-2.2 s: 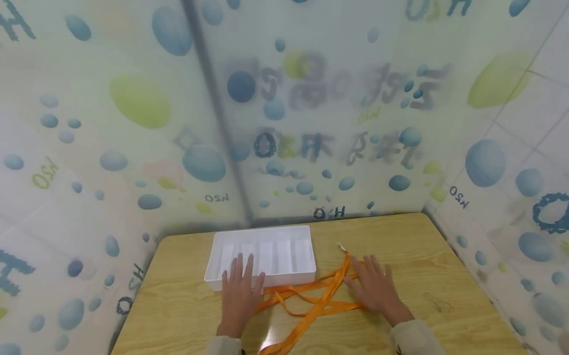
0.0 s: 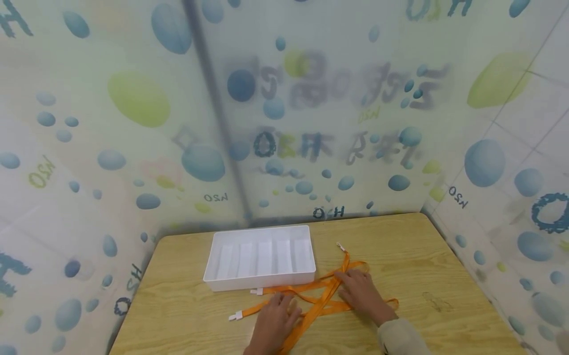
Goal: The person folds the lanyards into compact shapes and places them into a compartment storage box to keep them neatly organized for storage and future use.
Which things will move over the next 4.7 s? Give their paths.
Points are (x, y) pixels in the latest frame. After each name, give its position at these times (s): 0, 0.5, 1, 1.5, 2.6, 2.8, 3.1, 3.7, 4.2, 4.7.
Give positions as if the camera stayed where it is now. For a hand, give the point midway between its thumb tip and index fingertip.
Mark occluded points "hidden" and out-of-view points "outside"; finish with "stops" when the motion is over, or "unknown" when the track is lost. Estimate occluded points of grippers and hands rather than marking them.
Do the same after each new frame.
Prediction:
left hand: (293, 305) (298, 317) (300, 322) stops
right hand: (331, 283) (330, 283) (329, 285) (327, 288) (324, 292) (323, 295) (322, 296) (322, 296) (322, 295) (321, 289)

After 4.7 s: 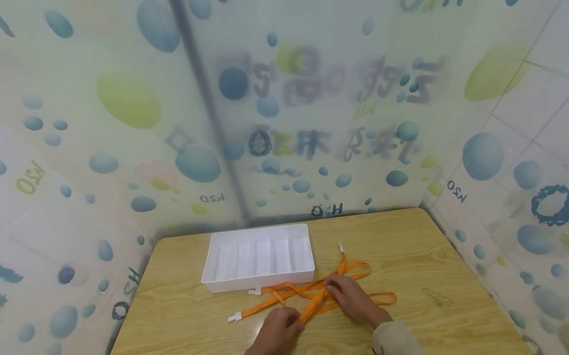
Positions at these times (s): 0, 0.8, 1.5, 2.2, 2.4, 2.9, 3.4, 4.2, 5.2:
orange lanyard with white clip: (316, 302) (318, 296) (317, 294) (315, 295) (315, 294) (314, 295) (317, 300) (311, 304) (304, 302)
left hand: (300, 326) (304, 323) (309, 315) (314, 305) (313, 306) (315, 292) (320, 308) (316, 299) (294, 279)
right hand: (320, 288) (318, 288) (317, 279) (308, 272) (308, 272) (307, 274) (303, 278) (303, 291) (305, 322)

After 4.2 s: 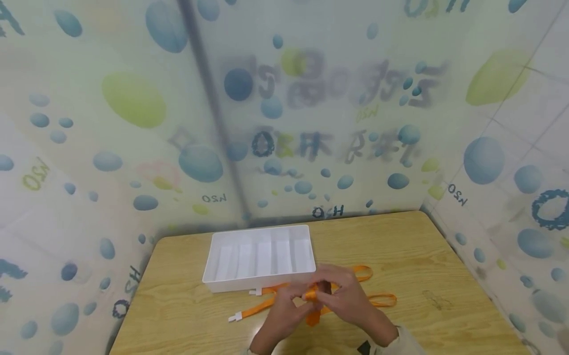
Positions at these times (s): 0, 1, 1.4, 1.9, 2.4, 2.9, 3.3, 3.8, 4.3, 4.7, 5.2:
left hand: (317, 300) (296, 279) (298, 280) (305, 283) (305, 281) (298, 276) (296, 276) (302, 278) (304, 287) (309, 288) (308, 290)
right hand: (306, 291) (307, 321) (298, 302) (295, 311) (296, 313) (299, 312) (298, 316) (301, 315) (304, 310) (306, 305) (307, 304)

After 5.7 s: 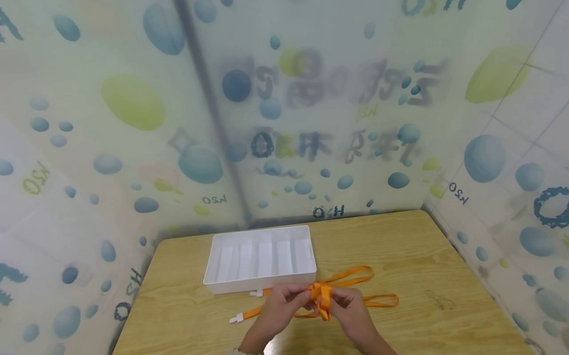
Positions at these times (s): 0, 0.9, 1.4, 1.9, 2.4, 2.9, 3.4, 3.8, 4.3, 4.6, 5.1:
orange lanyard with white clip: (322, 298) (318, 294) (314, 294) (313, 294) (303, 274) (294, 260) (294, 255) (295, 254) (299, 256) (305, 260) (304, 262)
left hand: (312, 291) (312, 294) (314, 297) (312, 294) (301, 278) (291, 263) (290, 258) (291, 258) stops
right hand: (313, 296) (311, 294) (313, 300) (312, 298) (317, 279) (316, 269) (309, 268) stops

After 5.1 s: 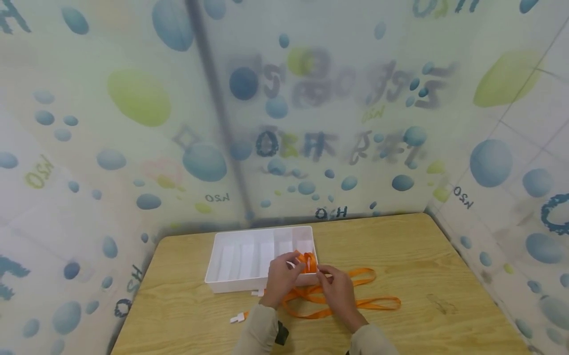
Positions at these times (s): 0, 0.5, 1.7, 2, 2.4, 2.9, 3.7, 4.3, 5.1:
left hand: (297, 260) (298, 266) (308, 293) (306, 299) (309, 302) (310, 307) (311, 309) stops
right hand: (312, 270) (318, 275) (329, 299) (331, 301) (335, 304) (335, 307) (334, 309) stops

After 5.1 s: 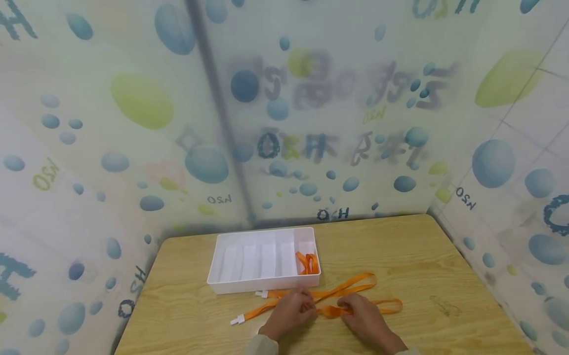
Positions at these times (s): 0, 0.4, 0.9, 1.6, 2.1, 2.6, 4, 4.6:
orange lanyard with white clip: (331, 312) (330, 306) (327, 299) (326, 296) (329, 293) (332, 293) stops
left hand: (311, 313) (314, 309) (318, 301) (321, 295) (320, 292) (323, 297) (325, 300) (335, 309)
right hand: (335, 312) (326, 309) (324, 298) (325, 292) (329, 285) (330, 278) (333, 267) (333, 270)

